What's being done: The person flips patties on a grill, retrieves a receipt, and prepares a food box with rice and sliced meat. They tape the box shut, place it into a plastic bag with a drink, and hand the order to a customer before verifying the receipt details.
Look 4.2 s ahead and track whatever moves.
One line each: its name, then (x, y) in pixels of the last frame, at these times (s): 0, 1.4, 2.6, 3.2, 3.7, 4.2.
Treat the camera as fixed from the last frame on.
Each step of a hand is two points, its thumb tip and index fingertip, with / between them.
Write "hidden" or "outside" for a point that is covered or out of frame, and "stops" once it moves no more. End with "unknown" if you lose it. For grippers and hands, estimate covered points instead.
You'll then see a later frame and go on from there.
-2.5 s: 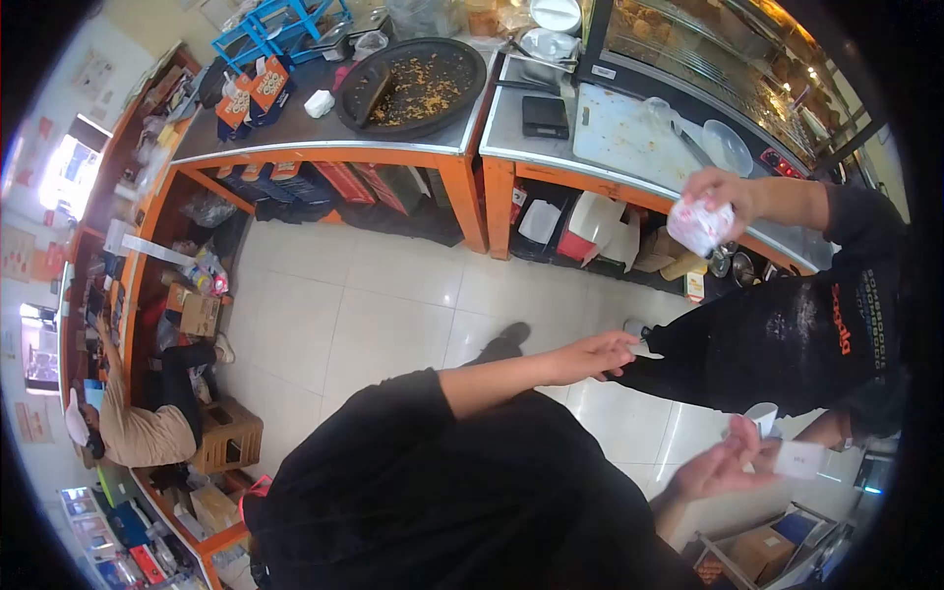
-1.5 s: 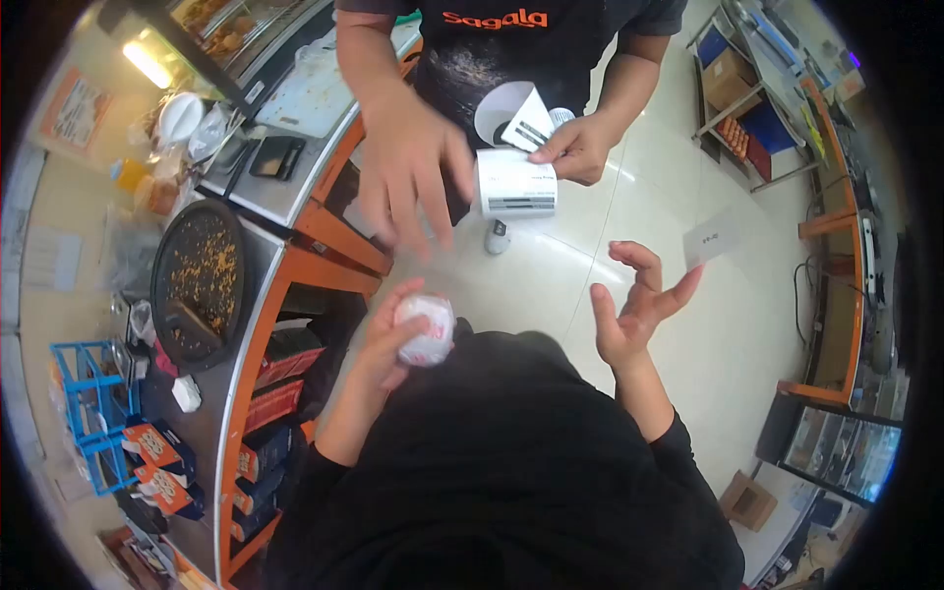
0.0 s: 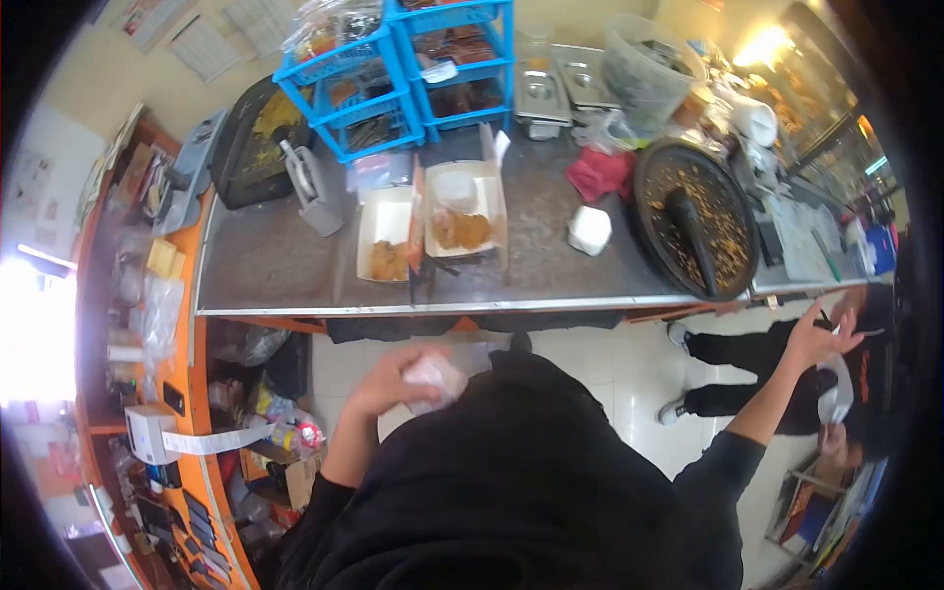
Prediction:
paper-wrapped rice ball with red print: (435, 379) (396, 214) stops
small white name label: hidden hidden hidden (838, 460) (744, 380) (377, 280)
printed order receipt: (764, 391) (764, 391) (764, 391) (795, 431) (628, 391) (320, 355)
left hand: (437, 393)/(441, 353) (337, 258)/(343, 260) (559, 436)/(555, 432) (550, 425)/(547, 422) (534, 395)/(546, 368) (316, 361)/(315, 348)
right hand: (821, 299)/(860, 322) (750, 411)/(774, 479) (794, 460)/(819, 513) (796, 449)/(821, 461) (661, 420)/(734, 397) (334, 370)/(327, 317)

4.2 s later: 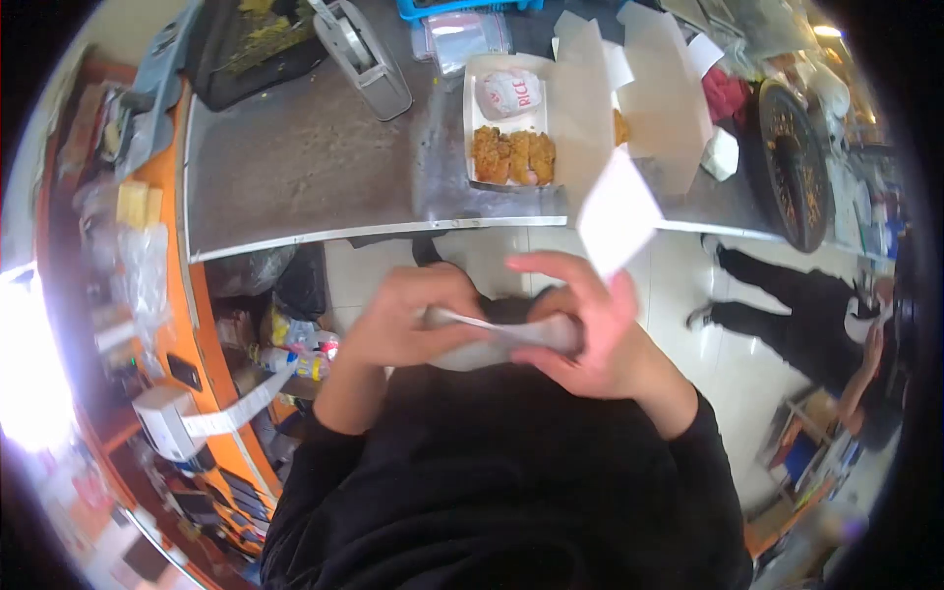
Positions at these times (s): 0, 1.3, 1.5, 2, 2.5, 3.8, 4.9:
small white name label: (619, 214) (236, 118) (226, 131) (242, 97) outside outside (490, 92)
printed order receipt: (499, 336) (225, 164) (213, 171) (229, 142) (434, 5) outside (396, 89)
left hand: (481, 343)/(478, 322) (209, 190)/(239, 148) (192, 175)/(225, 143) (183, 134)/(232, 112) outside outside (328, 70)/(367, 32)
right hand: (527, 358)/(522, 273) (230, 125)/(248, 86) (225, 141)/(231, 102) (257, 146)/(311, 42) outside outside outside

